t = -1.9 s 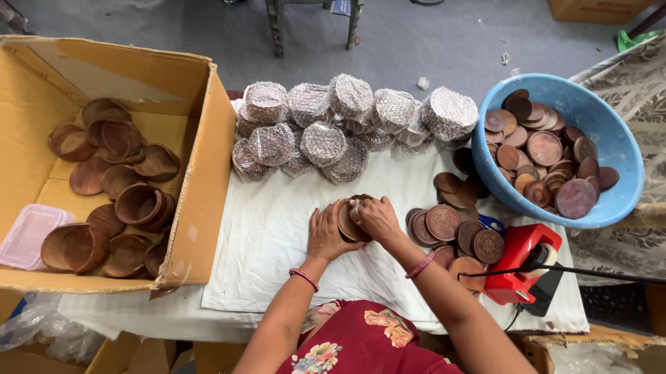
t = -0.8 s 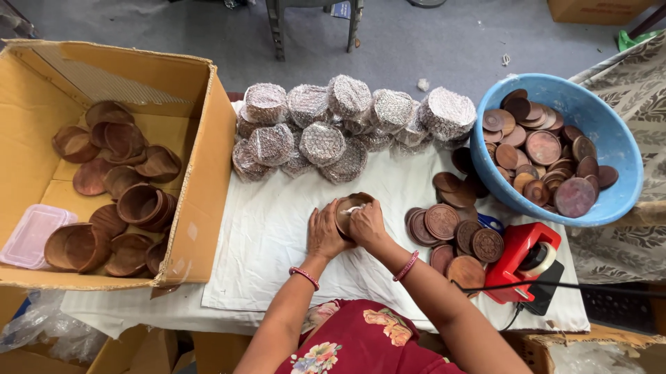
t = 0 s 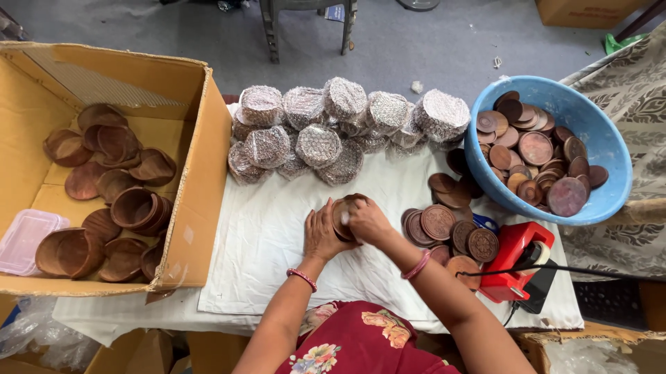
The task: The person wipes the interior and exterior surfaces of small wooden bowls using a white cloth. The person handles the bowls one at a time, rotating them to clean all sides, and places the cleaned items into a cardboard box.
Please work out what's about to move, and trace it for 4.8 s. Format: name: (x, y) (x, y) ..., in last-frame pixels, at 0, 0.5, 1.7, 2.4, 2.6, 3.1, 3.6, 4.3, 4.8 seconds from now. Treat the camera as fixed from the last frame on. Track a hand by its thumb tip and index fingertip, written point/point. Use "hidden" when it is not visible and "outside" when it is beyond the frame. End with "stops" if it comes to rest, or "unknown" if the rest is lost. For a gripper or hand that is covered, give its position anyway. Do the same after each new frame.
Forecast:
small white wiping cloth: (347, 216) (342, 218) (342, 213) (350, 237) (348, 205) (349, 220) (346, 227) (340, 211) (346, 208)
right hand: (353, 224)/(352, 221) (347, 223)/(351, 222) (354, 221)/(351, 212) (356, 243)/(349, 236) (347, 230)/(348, 213) (350, 208)/(347, 204) (354, 239)/(345, 231) (340, 221)/(339, 205) (350, 220)/(353, 210)

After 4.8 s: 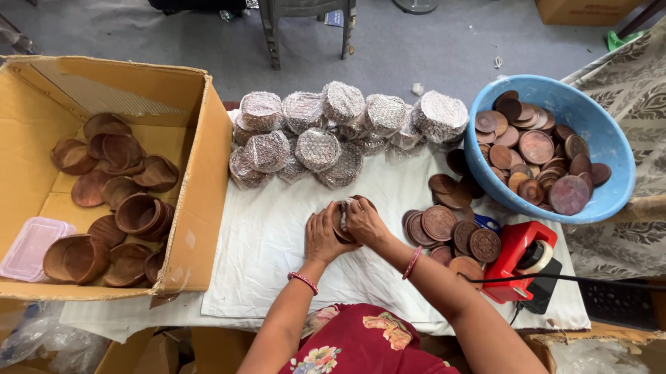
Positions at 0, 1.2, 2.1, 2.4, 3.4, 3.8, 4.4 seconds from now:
small white wiping cloth: (347, 210) (348, 213) (335, 220) (345, 194) (318, 215) (342, 191) (396, 198)
left hand: (362, 247)/(331, 201) (358, 242)/(329, 201) (316, 205)/(332, 204) (311, 205)/(333, 204) (318, 205)/(330, 203) stops
right hand: (351, 222)/(354, 212) (355, 222)/(358, 218) (347, 228)/(343, 210) (343, 212)/(347, 193) (331, 219)/(329, 204) (335, 216)/(341, 193) (369, 209)/(359, 202)

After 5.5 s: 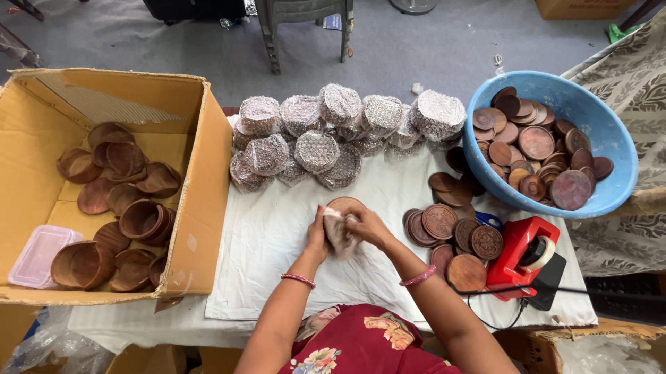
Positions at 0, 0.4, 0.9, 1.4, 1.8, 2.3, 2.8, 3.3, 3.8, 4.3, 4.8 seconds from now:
small wooden bowl: (346, 221) (346, 220) (346, 221) (343, 220) (345, 220) (346, 219) (344, 217) (346, 218) (361, 226) (363, 228) (353, 215)
small white wiping cloth: (337, 228) (336, 227) (328, 214) (327, 210) (330, 216) (340, 200) (334, 200) (362, 196) (365, 203) (376, 206) (364, 200)
left hand: (318, 205)/(334, 211) (320, 207)/(334, 212) (318, 208)/(332, 210) (305, 208)/(326, 206) (312, 208)/(339, 215) (311, 206)/(330, 211) (304, 208)/(325, 209) (343, 216)/(335, 209) (370, 230)/(355, 215) (373, 236)/(358, 221) (332, 194)/(351, 199)
right hand: (344, 225)/(339, 221) (335, 240)/(336, 227) (326, 226)/(323, 208) (327, 220)/(320, 199) (324, 241)/(320, 227) (330, 228)/(325, 210) (321, 222)/(321, 206) (362, 201)/(359, 189) (369, 196)/(364, 197) (381, 204)/(375, 198) (359, 208)/(361, 196)

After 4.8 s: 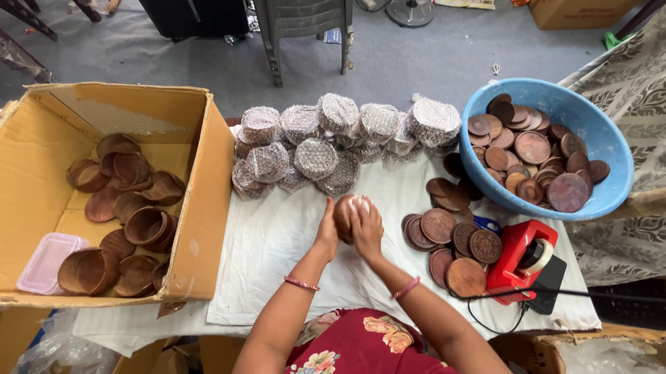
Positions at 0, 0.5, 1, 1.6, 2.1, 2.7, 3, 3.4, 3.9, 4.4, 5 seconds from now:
small white wiping cloth: (359, 205) (355, 230) (355, 197) (358, 200) (370, 199) (344, 199) (337, 230) (337, 210) (350, 223) (350, 218) (347, 247)
left hand: (327, 199)/(347, 204) (319, 186)/(351, 200) (349, 203)/(347, 206) (331, 201)/(349, 208) (342, 202)/(324, 198) (336, 207)/(338, 190) (315, 202)/(332, 194) (321, 203)/(335, 202) (338, 214)/(339, 207) (331, 212)/(333, 207) (328, 212)/(335, 208)
right hand: (354, 213)/(356, 201) (348, 258)/(339, 242) (351, 210)/(355, 192) (368, 196)/(358, 193) (371, 193)/(359, 198) (346, 211)/(340, 207) (343, 237)/(334, 226) (341, 232)/(334, 211) (355, 231)/(358, 226) (356, 212)/(356, 208) (355, 246)/(350, 245)

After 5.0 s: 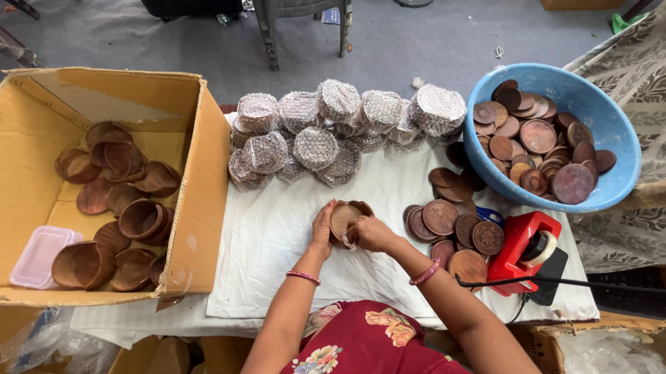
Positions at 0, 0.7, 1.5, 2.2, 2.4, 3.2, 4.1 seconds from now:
small wooden bowl: (350, 223) (366, 221) (371, 225) (368, 225) (363, 224) (359, 231) (354, 226)
small white wiping cloth: (349, 239) (367, 249) (380, 214) (376, 199) (374, 218) (370, 207) (361, 197)
left hand: (330, 203)/(336, 200) (363, 211)/(359, 197) (372, 218)/(367, 195) (370, 220)/(370, 195) (361, 217)/(358, 195) (353, 222)/(362, 204) (355, 218)/(352, 200)
right hand: (356, 238)/(351, 237) (357, 236)/(363, 234) (379, 214)/(389, 211) (379, 210)/(380, 197) (377, 217)/(382, 212) (376, 218)/(375, 202) (363, 212)/(356, 194)

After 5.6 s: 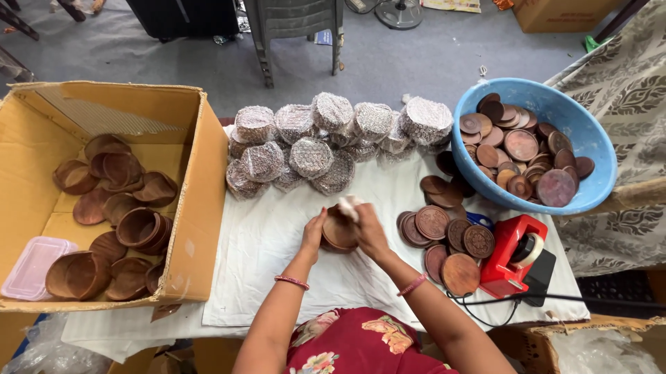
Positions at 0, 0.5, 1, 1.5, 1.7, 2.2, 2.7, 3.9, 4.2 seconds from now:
small white wiping cloth: (349, 208) (331, 224) (333, 227) (334, 237) (332, 223) (337, 218) (330, 224) (336, 227) (335, 210)
left hand: (324, 211)/(328, 214) (328, 217)/(327, 227) (328, 215)/(325, 220) (325, 212)/(327, 221) (326, 211)/(330, 221) (323, 212)/(324, 218) (319, 211)/(324, 220) (327, 219)/(323, 214) (334, 228)/(329, 222)
right hand: (354, 223)/(351, 208) (343, 236)/(331, 228) (339, 236)/(340, 232) (343, 249)/(340, 248) (341, 230)/(341, 223) (342, 226)/(347, 228) (331, 214)/(336, 211) (346, 241)/(343, 238) (344, 226)/(336, 215)

